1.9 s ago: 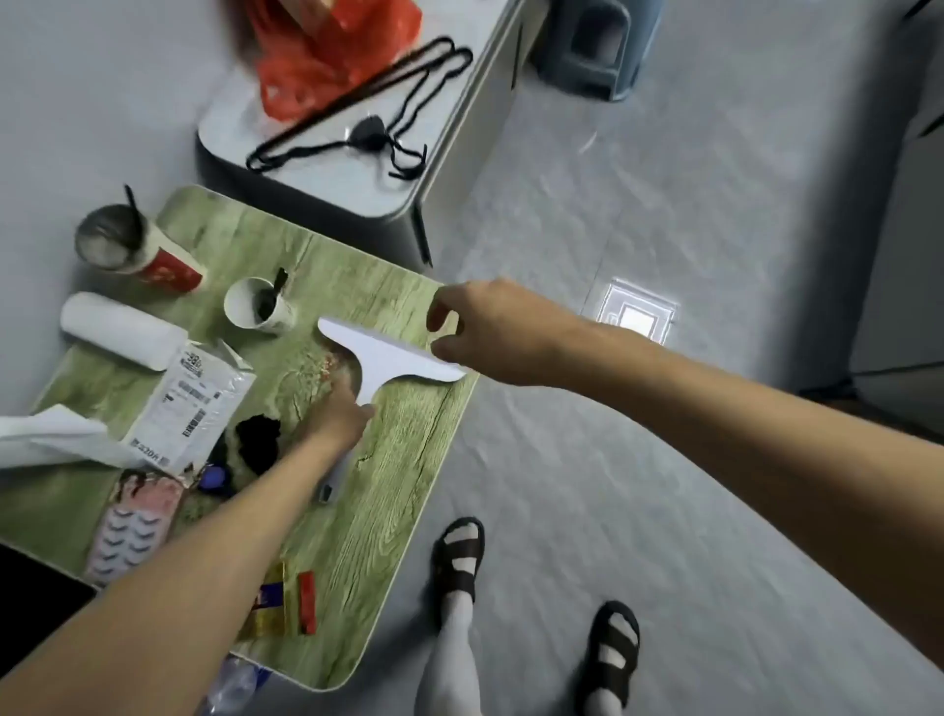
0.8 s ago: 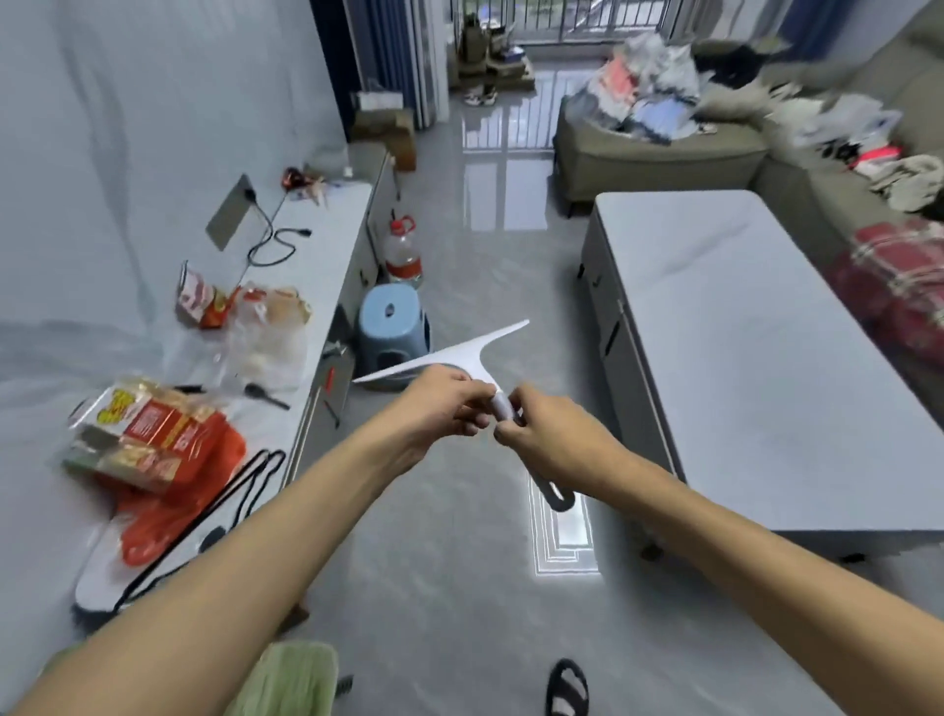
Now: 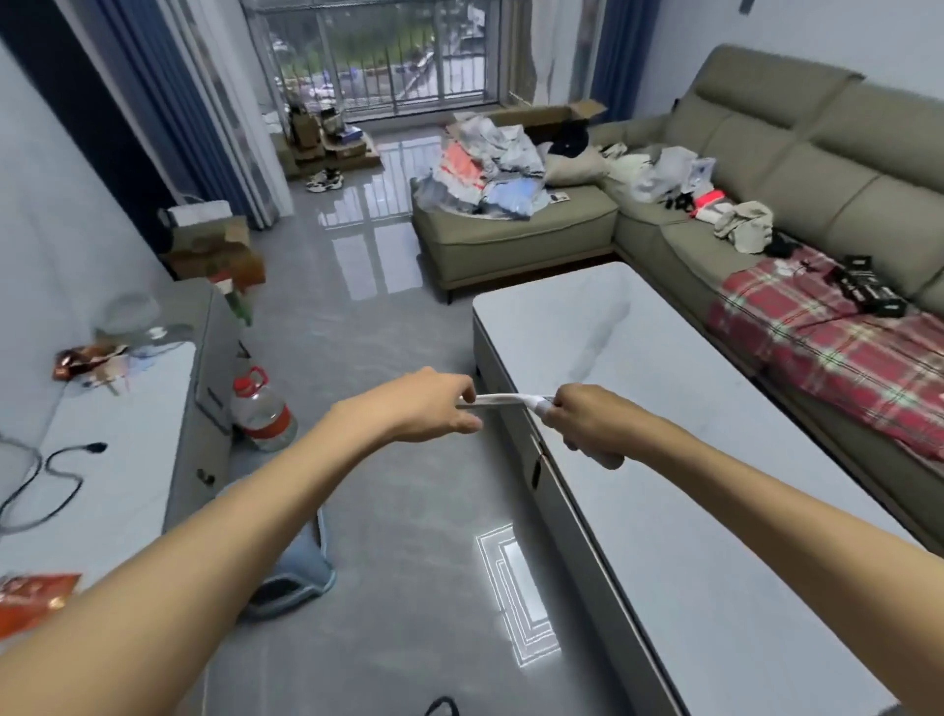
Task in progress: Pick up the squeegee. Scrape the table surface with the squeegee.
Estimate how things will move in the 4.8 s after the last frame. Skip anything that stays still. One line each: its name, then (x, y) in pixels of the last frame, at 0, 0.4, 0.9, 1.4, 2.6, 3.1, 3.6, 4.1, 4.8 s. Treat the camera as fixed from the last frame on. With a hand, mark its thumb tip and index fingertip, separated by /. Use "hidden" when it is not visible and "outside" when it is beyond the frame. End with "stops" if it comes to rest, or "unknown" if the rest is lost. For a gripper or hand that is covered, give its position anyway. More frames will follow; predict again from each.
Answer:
white squeegee: (527, 400) (558, 266) (601, 194) (611, 243) (637, 267) (613, 283) (616, 263) (622, 284) (569, 287)
left hand: (480, 405)/(471, 391) (510, 268)/(506, 265) (550, 197)/(550, 199) (554, 272)/(550, 263) (564, 294)/(556, 284) (558, 298)/(557, 283) (558, 300)/(558, 282) (556, 293)/(557, 281) (534, 276)/(531, 279)
right hand: (536, 389)/(570, 419) (566, 262)/(582, 282) (607, 193)/(608, 207) (612, 247)/(611, 255) (637, 275)/(635, 278) (612, 285)/(613, 291) (613, 273)/(616, 274) (624, 289)/(627, 292) (584, 298)/(582, 289)

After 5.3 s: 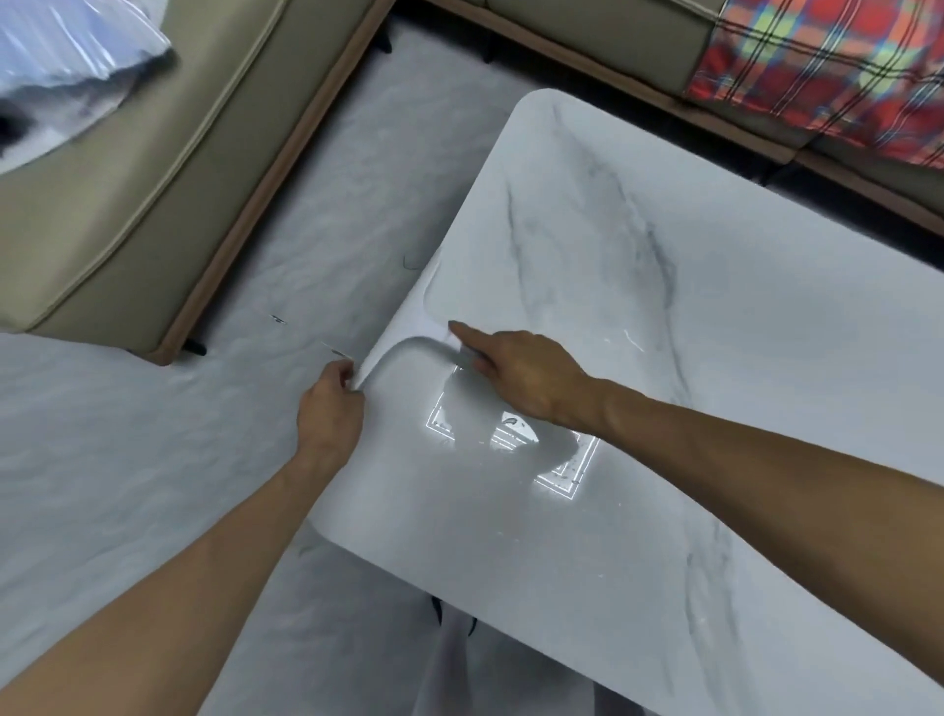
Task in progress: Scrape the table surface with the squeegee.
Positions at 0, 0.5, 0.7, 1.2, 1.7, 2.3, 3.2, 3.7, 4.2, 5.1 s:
white squeegee: (423, 326) (554, 390) (364, 452) (519, 440) (340, 546) (513, 471) (451, 564) (681, 576) (633, 611) (406, 554)
left hand: (345, 392)/(347, 363) (337, 408)/(341, 382) (298, 433)/(299, 400) (344, 481)/(328, 446) (303, 541)/(272, 510) (357, 511)/(342, 465) (389, 525)/(383, 503) (459, 554)/(448, 509) (504, 572)/(492, 520) (363, 545)/(348, 512)
right hand: (477, 353)/(452, 321) (607, 410)/(574, 378) (423, 455)/(399, 435) (581, 443)/(550, 421) (399, 528)/(379, 515) (558, 485)/(542, 472) (507, 565)/(482, 540) (743, 579)/(709, 564) (687, 610)/(652, 588) (464, 536)/(447, 525)

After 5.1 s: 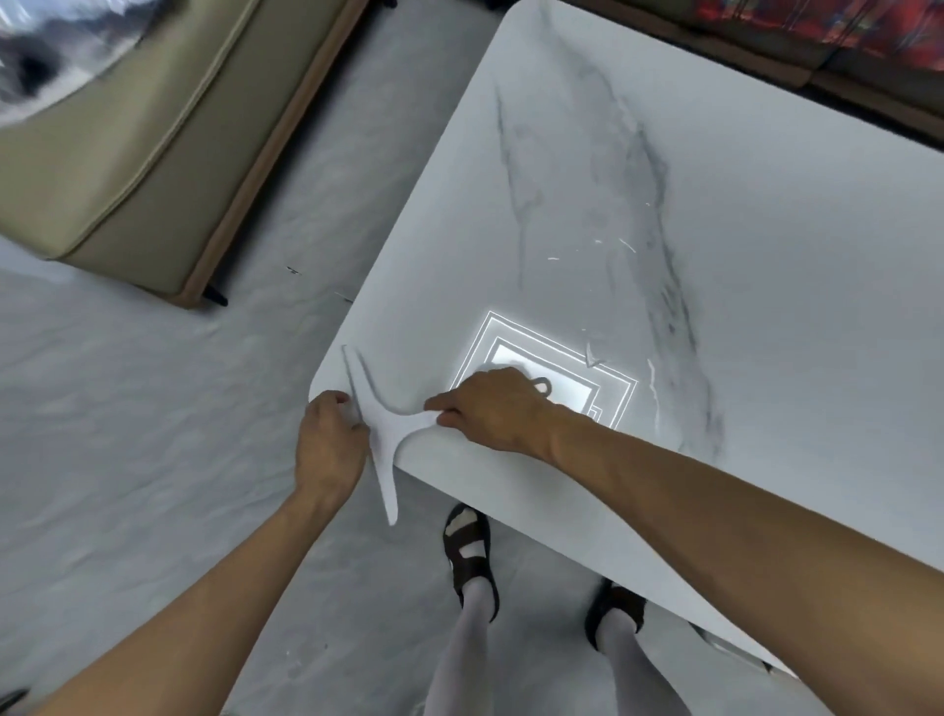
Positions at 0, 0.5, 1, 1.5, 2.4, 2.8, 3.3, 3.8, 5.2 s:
white squeegee: (397, 427) (785, 356) (511, 296) (812, 254) (865, 220) (855, 134) outside outside (938, 181)
left hand: (358, 424)/(345, 397) (561, 389)/(541, 357) (466, 330)/(441, 307) (609, 326)/(543, 246) (612, 326)/(547, 248) (676, 336)/(651, 259) (680, 331)/(656, 257) (680, 322)/(665, 258) (625, 417)/(622, 387)
right hand: (451, 409)/(437, 406) (866, 355)/(828, 351) (562, 282)/(540, 282) (894, 253)/(861, 255) outside/(917, 204) (889, 187)/(868, 175) outside outside (925, 235)/(908, 211)

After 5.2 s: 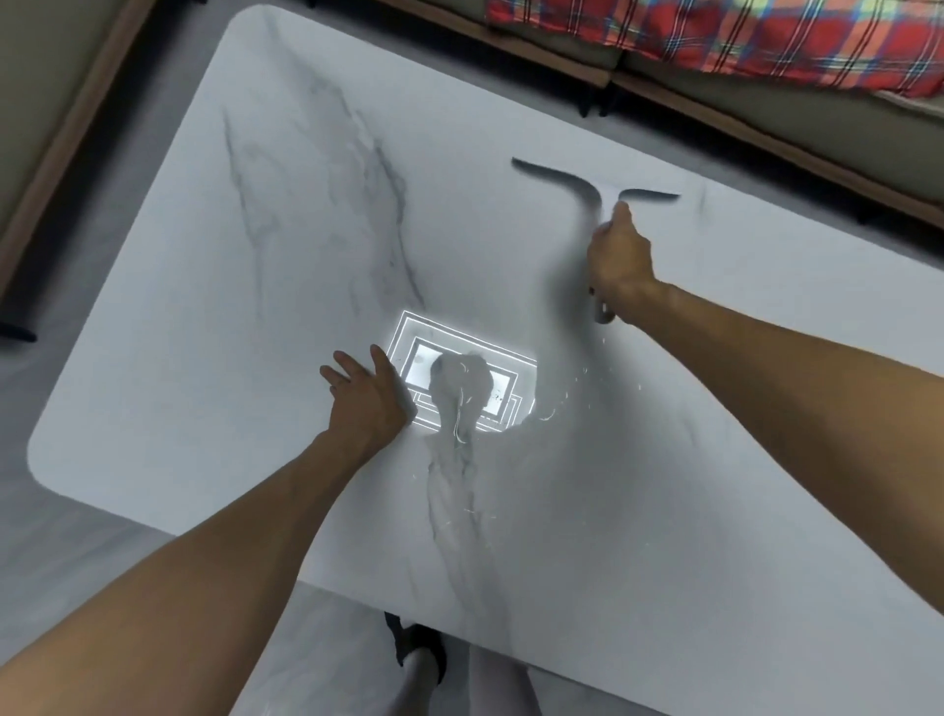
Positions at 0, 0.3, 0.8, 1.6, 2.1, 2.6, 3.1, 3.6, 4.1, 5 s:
white squeegee: (609, 193) (499, 374) (496, 468) (596, 534) (287, 518) (634, 485) (409, 607) (576, 601) (324, 570) (484, 650)
left hand: (355, 445)/(354, 414) (353, 450)/(346, 402) (297, 506)/(302, 454) (366, 581)/(368, 532) (254, 567)/(247, 534) (389, 566)/(380, 525) (327, 594)/(312, 546) (347, 589)/(349, 555) (259, 595)/(248, 541) (413, 634)/(413, 582)
right hand: (603, 246)/(599, 221) (552, 423)/(534, 382) (534, 503)/(515, 466) (646, 553)/(614, 521) (343, 504)/(324, 489) (694, 509)/(672, 478) (466, 609)/(442, 583) (625, 611)/(592, 579) (378, 575)/(357, 549) (553, 662)/(525, 628)

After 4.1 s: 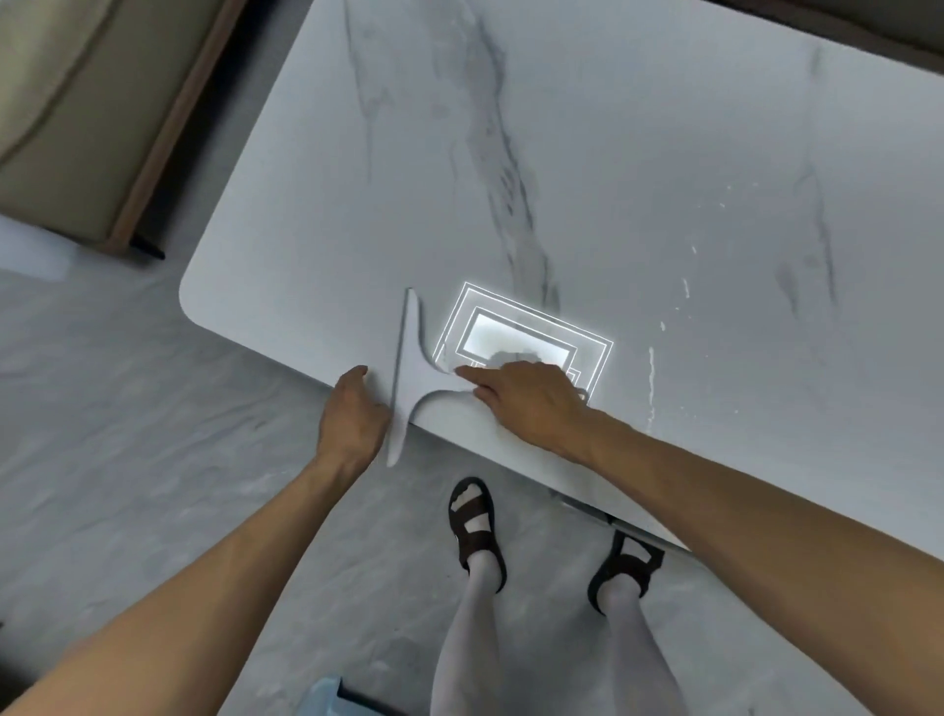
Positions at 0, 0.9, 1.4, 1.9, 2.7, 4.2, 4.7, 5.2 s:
white squeegee: (428, 379) (573, 464) (864, 487) (779, 519) (652, 508) (720, 318) outside (745, 142)
left hand: (368, 406)/(357, 366) (504, 452)/(503, 413) unknown
right hand: (476, 386)/(455, 369) (642, 477)/(614, 451) outside/(905, 469) (863, 521)/(820, 497) (710, 497)/(672, 480) (795, 323)/(757, 310) outside (810, 163)/(772, 142)

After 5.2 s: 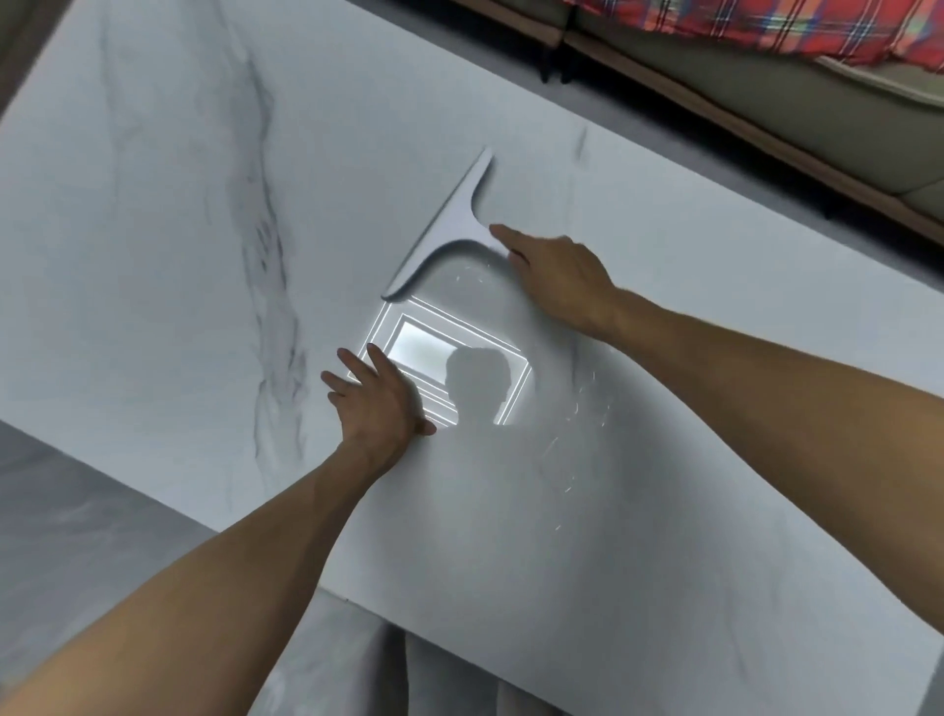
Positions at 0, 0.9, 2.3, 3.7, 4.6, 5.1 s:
white squeegee: (465, 226) (564, 144) (770, 293) (844, 306) (673, 338) (751, 521)
left hand: (435, 424)/(368, 347) (503, 386)/(445, 294) (550, 354)/(496, 261) (546, 342)/(526, 310) (489, 413)/(465, 378) (475, 453)/(461, 424)
right hand: (523, 255)/(497, 227) (609, 180)/(593, 155) (811, 362)/(800, 328) (831, 367)/(824, 348) (704, 396)/(694, 358) (809, 582)/(792, 537)

